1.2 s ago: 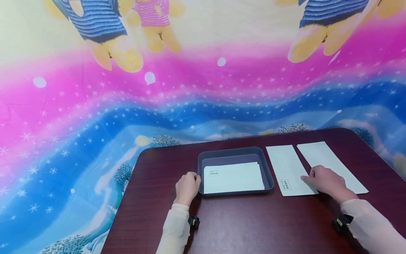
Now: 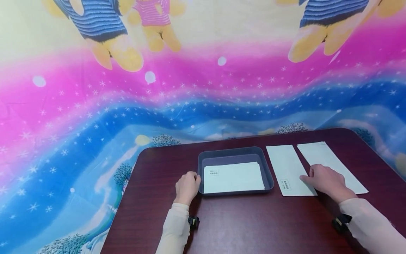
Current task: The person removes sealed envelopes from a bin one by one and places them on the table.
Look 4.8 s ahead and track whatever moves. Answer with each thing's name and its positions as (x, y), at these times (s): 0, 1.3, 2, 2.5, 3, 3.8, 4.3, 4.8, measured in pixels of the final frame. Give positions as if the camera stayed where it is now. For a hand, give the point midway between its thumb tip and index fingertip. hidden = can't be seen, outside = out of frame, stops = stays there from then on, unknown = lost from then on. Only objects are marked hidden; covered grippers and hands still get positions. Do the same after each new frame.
right hand: (310, 181) (299, 170) (289, 169) (280, 169) (271, 168) (256, 170) (250, 171) (245, 172)

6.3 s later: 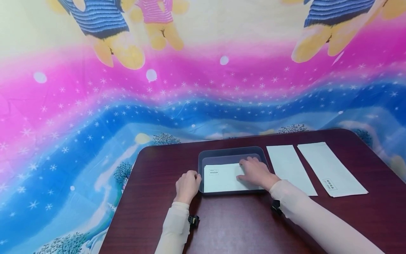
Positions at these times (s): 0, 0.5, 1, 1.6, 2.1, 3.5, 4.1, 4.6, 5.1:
white envelope with printed stamp: (233, 178) (233, 178) (233, 178) (233, 178) (233, 177) (233, 170) (234, 168) (234, 164) (236, 160)
right hand: (241, 171) (240, 175) (240, 175) (240, 173) (241, 168) (242, 163) (242, 160) (246, 158) (251, 154)

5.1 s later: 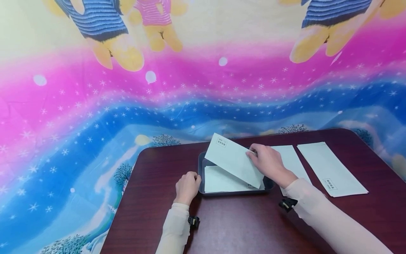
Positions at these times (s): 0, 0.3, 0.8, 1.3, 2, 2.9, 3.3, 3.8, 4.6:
white envelope with printed stamp: (236, 161) (240, 157) (249, 153) (260, 150) (281, 151) (311, 158) (323, 161) (328, 165) (330, 169)
right hand: (251, 154) (255, 151) (265, 148) (278, 146) (299, 148) (334, 156) (349, 162) (357, 169) (359, 174)

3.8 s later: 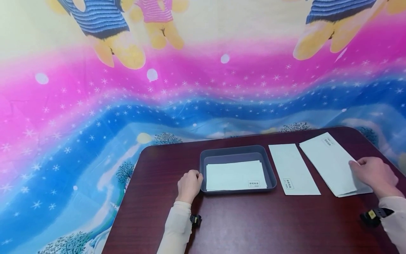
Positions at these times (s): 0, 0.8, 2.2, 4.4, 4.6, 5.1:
right hand: (361, 168) (363, 173) (346, 165) (273, 171) (271, 171) (263, 171)

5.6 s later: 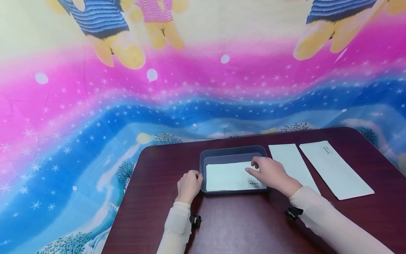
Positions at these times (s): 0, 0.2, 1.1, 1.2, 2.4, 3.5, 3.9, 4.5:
white envelope with printed stamp: (235, 176) (235, 176) (235, 176) (235, 176) (235, 176) (236, 176) (238, 171) (242, 165)
right hand: (251, 169) (249, 168) (248, 170) (248, 170) (246, 171) (248, 164) (250, 160) (256, 157)

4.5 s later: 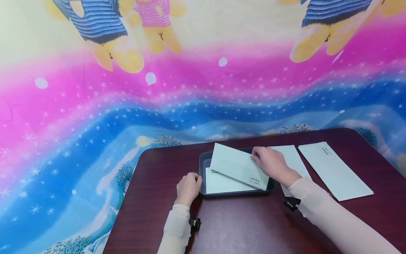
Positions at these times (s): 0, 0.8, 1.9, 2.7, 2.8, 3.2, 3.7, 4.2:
white envelope with printed stamp: (240, 167) (243, 161) (263, 147) (278, 147) (278, 147) (285, 150) (290, 160) (292, 165)
right hand: (254, 159) (259, 154) (283, 146) (300, 148) (302, 148) (307, 152) (311, 162) (314, 168)

